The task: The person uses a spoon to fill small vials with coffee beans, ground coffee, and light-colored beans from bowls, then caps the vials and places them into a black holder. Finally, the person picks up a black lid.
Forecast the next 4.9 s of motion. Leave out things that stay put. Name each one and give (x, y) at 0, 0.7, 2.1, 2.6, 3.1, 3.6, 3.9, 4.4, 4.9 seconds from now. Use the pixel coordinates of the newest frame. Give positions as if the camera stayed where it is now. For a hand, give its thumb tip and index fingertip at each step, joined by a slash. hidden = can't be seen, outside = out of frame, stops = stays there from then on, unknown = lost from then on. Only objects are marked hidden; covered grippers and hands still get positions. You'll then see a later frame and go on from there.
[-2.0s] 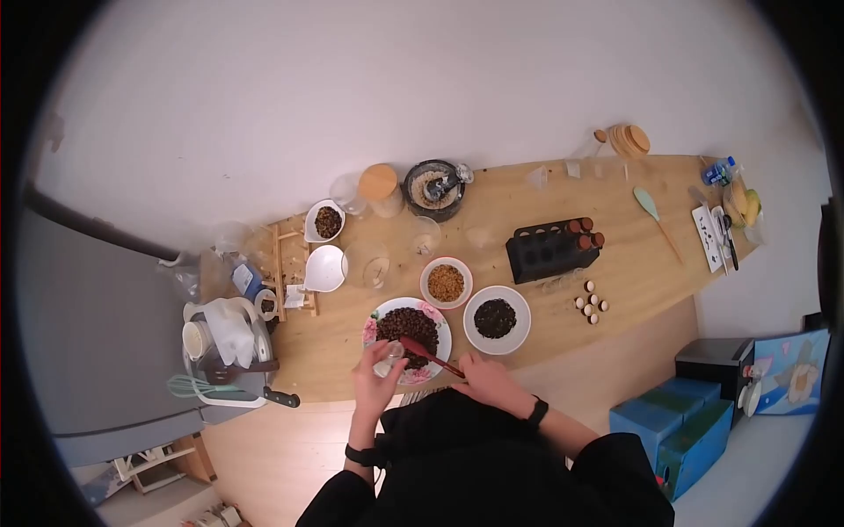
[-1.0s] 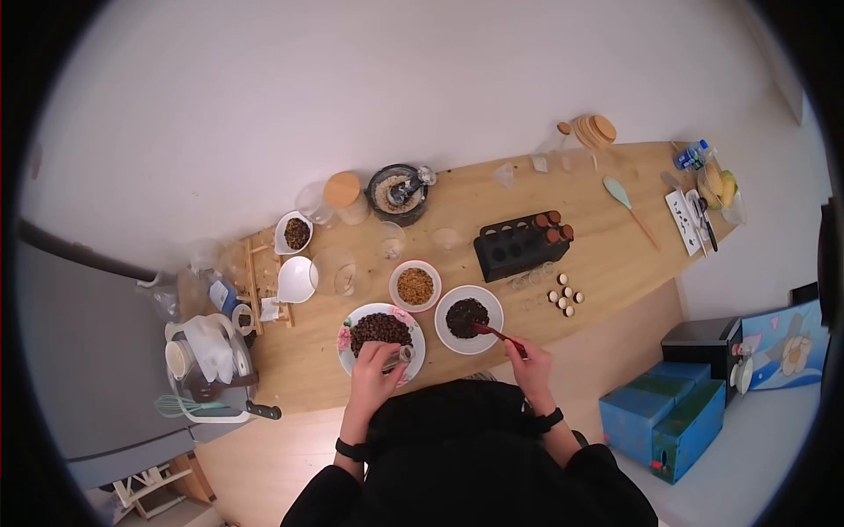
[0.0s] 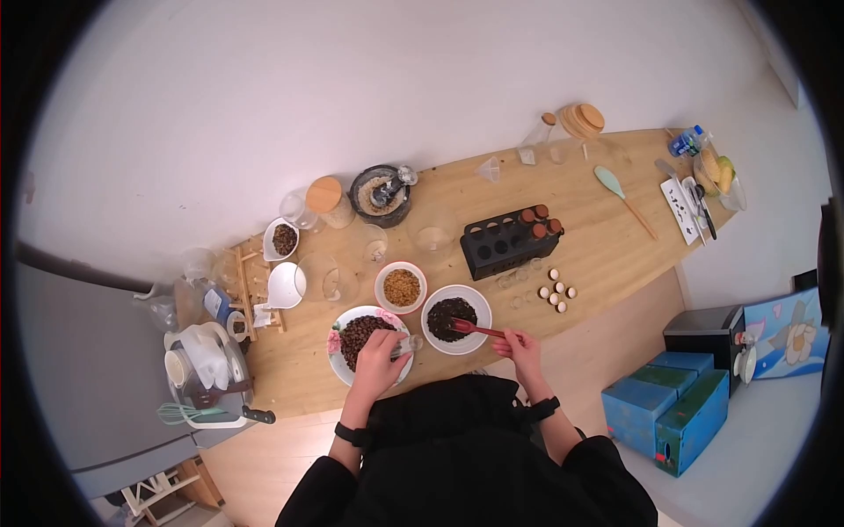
clear glass vial: (405, 347) (442, 324) (418, 332) (433, 324) (445, 321) (425, 320) (413, 323) stops
left hand: (408, 355)/(405, 337) (437, 334)/(437, 321) (419, 339)/(415, 325) (430, 332)/(430, 318) (446, 329)/(443, 315) (427, 328)/(422, 313) (417, 330)/(410, 316) stops
right hand: (508, 329)/(502, 331) (522, 331)/(516, 332) (505, 327)/(498, 329) (519, 328)/(512, 330) (517, 341)/(517, 334) (500, 337)/(500, 331) (480, 336)/(483, 328) (502, 330)/(500, 331) (505, 328)/(499, 331)

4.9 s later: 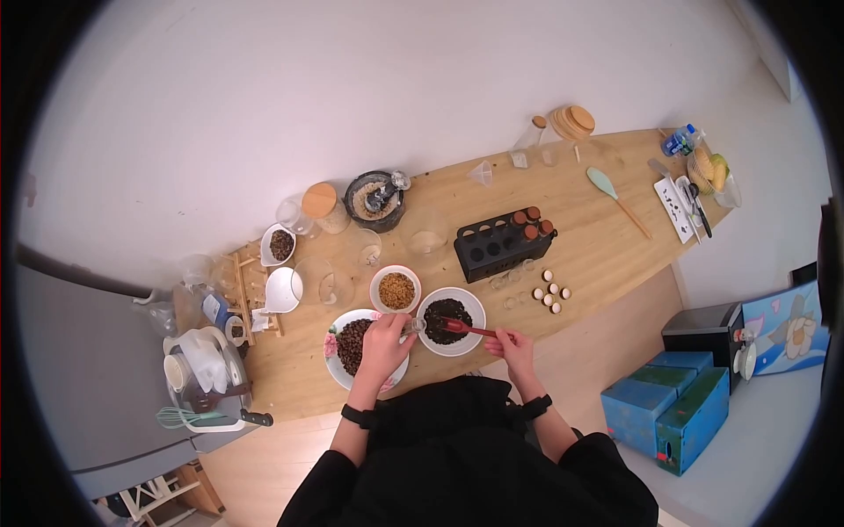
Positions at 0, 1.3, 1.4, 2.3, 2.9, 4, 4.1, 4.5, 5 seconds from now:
red spoon: (475, 331) (463, 332) (462, 331) (480, 330) (491, 330) (489, 318) (486, 318) (478, 329) (482, 331)
clear glass vial: (413, 327) (414, 326) (413, 327) (416, 329) (440, 325) (427, 323) stops
left hand: (414, 336)/(408, 320) (414, 335)/(409, 320) (415, 336)/(408, 321) (417, 336)/(414, 322) (437, 336)/(436, 320) (430, 332)/(425, 318) stops
right hand: (499, 329)/(494, 332) (478, 336)/(479, 330) (472, 338)/(474, 331) (502, 328)/(496, 331) (516, 335)/(513, 334) (499, 331)/(501, 323) (497, 330)/(501, 322) (496, 327)/(492, 328) (516, 332)/(509, 334)

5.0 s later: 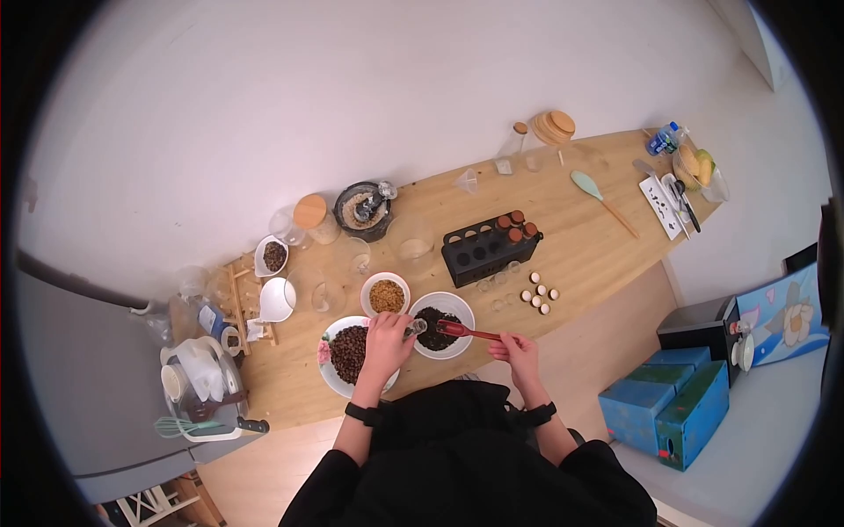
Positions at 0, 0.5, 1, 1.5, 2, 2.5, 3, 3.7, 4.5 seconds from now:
clear glass vial: (414, 328) (425, 328) (416, 327) (417, 329) (427, 331) (437, 334) (437, 339) (436, 323) (500, 223)
brown vial cap: (543, 308) (543, 308) (543, 308) (543, 308) (531, 316) (458, 324) (456, 332) (451, 313) (505, 219)
left hand: (414, 337)/(412, 323) (424, 338)/(424, 323) (419, 334)/(413, 321) (424, 339)/(418, 323) (435, 339)/(429, 322) (442, 343)/(439, 323) (448, 345)/(444, 328) (448, 328)/(439, 312) (426, 305)/(419, 290)
right hand: (504, 332)/(498, 335) (499, 335)/(496, 333) (491, 336)/(491, 333) (540, 319)/(554, 318) (525, 323)/(536, 310) (463, 339)/(450, 317) (454, 343)/(454, 330) (473, 355)/(477, 332) (507, 228)/(510, 222)

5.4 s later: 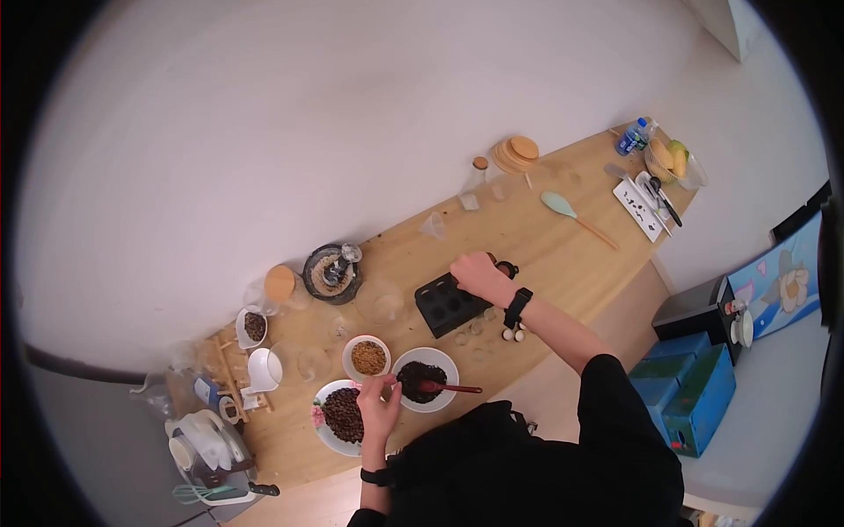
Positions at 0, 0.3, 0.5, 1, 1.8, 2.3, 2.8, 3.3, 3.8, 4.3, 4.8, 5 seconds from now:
red spoon: (447, 387) (447, 387) (447, 387) (447, 387) (445, 386) (433, 384) (394, 357) (393, 361) (390, 359) (388, 355) (393, 355) (396, 355)
clear glass vial: hidden hidden (499, 340) (512, 352) (368, 416) (347, 416) (332, 414) (338, 404) (343, 379) (343, 377) (332, 390) (335, 388)
left hand: (398, 385)/(393, 378) (397, 387)/(393, 380) (402, 388)/(398, 380) (410, 402)/(402, 390) (378, 422)/(365, 409) (357, 422)/(342, 409) (342, 420)/(330, 409) (345, 407)/(334, 396) (348, 387)/(339, 374) (347, 385)/(337, 375) (338, 395)/(329, 385) (340, 394)/(331, 384)
right hand: (461, 283)/(463, 277) (511, 338)/(513, 323) (497, 361)/(500, 341) (508, 359)/(514, 341) (466, 386)/(463, 389) (448, 404)/(441, 393) (401, 359)/(399, 356) (413, 353)/(410, 355) (413, 351)/(411, 351) (396, 363)/(395, 355) (402, 350)/(401, 352) (409, 348)/(408, 351)

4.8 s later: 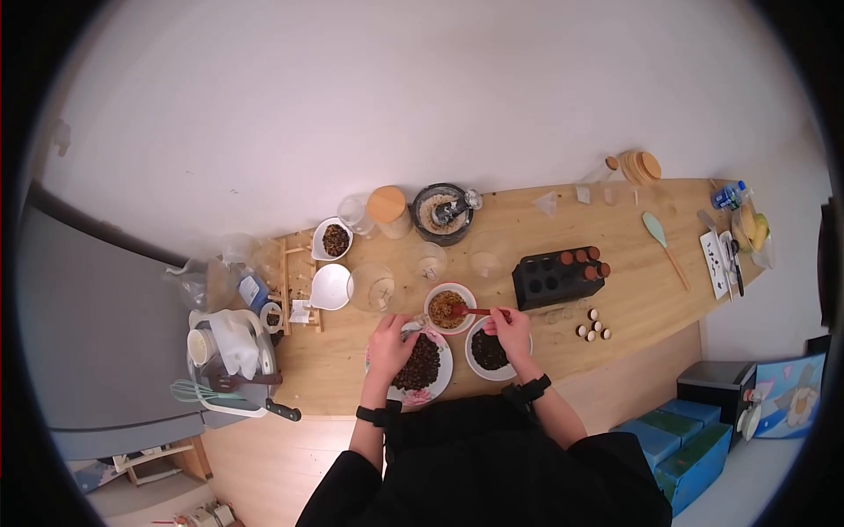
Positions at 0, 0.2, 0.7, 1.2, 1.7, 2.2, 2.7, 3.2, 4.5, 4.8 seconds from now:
clear glass vial: (411, 327) (414, 326) (430, 318) (428, 317) (413, 330) (423, 320) (436, 314) (415, 326) (436, 315) (425, 323)
left hand: (415, 334)/(410, 320) (416, 334)/(411, 320) (426, 327)/(423, 312) (430, 326)/(423, 313) (417, 338)/(411, 325) (421, 330)/(418, 315) (435, 324)/(432, 308) (418, 332)/(413, 318) (436, 324)/(431, 309) (425, 329)/(421, 314)

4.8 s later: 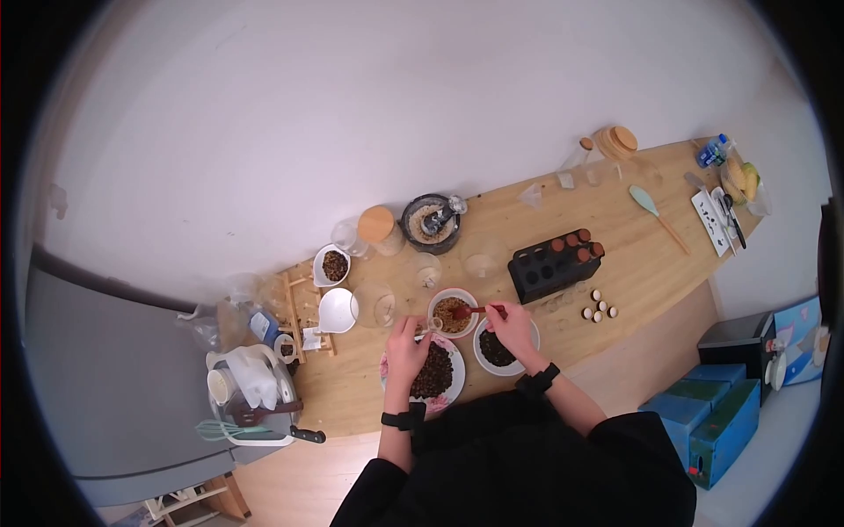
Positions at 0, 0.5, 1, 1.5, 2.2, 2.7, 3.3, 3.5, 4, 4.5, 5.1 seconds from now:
clear glass vial: (427, 328) (417, 335) (434, 323) (428, 320) (438, 331) (483, 339) (508, 348) (504, 348) (505, 344) (504, 337) (548, 246)
brown vial cap: (596, 316) (596, 316) (596, 316) (596, 316) (596, 316) (602, 325) (530, 346) (524, 345) (518, 342) (519, 334) (560, 244)
left hand: (429, 333)/(423, 320) (422, 338)/(415, 324) (433, 332)/(428, 317) (429, 329)/(422, 317) (447, 337)/(438, 325) (485, 346)/(484, 331) (507, 358)/(509, 338) (503, 360)/(504, 340) (500, 353)/(501, 336) (498, 344)/(498, 328) (499, 323)/(494, 295)
right hand: (490, 307)/(488, 307) (499, 306)/(495, 311) (511, 303)/(507, 307) (490, 319)/(490, 312) (582, 334)/(590, 331) (595, 324)/(604, 323) (532, 357)/(532, 337) (520, 356)/(523, 341) (517, 325)/(520, 325) (514, 347)/(525, 327) (555, 250)/(563, 240)

